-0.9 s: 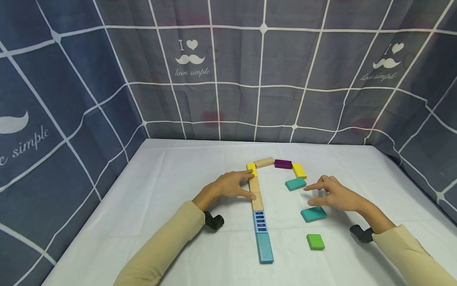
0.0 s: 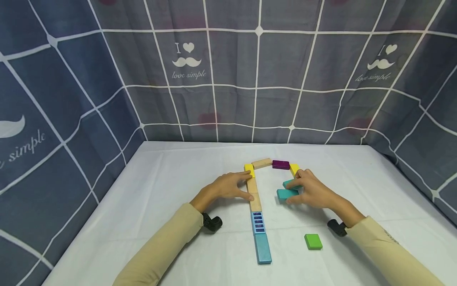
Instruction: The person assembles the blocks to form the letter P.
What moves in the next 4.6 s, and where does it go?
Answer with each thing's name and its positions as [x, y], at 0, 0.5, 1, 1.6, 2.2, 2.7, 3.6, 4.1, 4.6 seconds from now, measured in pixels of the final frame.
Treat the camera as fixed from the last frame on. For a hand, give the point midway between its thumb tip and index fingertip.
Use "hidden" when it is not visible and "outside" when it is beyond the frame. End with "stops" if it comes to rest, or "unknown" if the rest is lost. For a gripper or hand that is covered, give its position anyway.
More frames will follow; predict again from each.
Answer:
teal rectangular block: [288, 194] [273, 184] [275, 185] [276, 185] [276, 185] [276, 185] hidden hidden [275, 184]
green square block: [313, 241] [313, 241] [313, 241] [313, 241] [316, 241] [281, 199] [263, 183] stops
right hand: [286, 200] [272, 188] [274, 189] [290, 217] [310, 247] [279, 205] [260, 187] [260, 188] [269, 188]

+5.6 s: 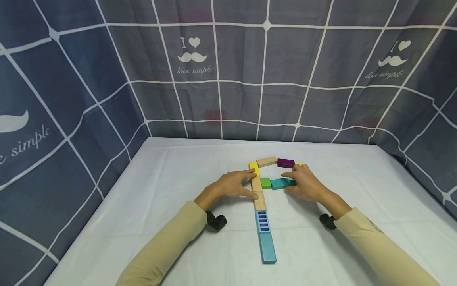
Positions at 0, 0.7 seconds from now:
right hand: [283, 185] [295, 187]

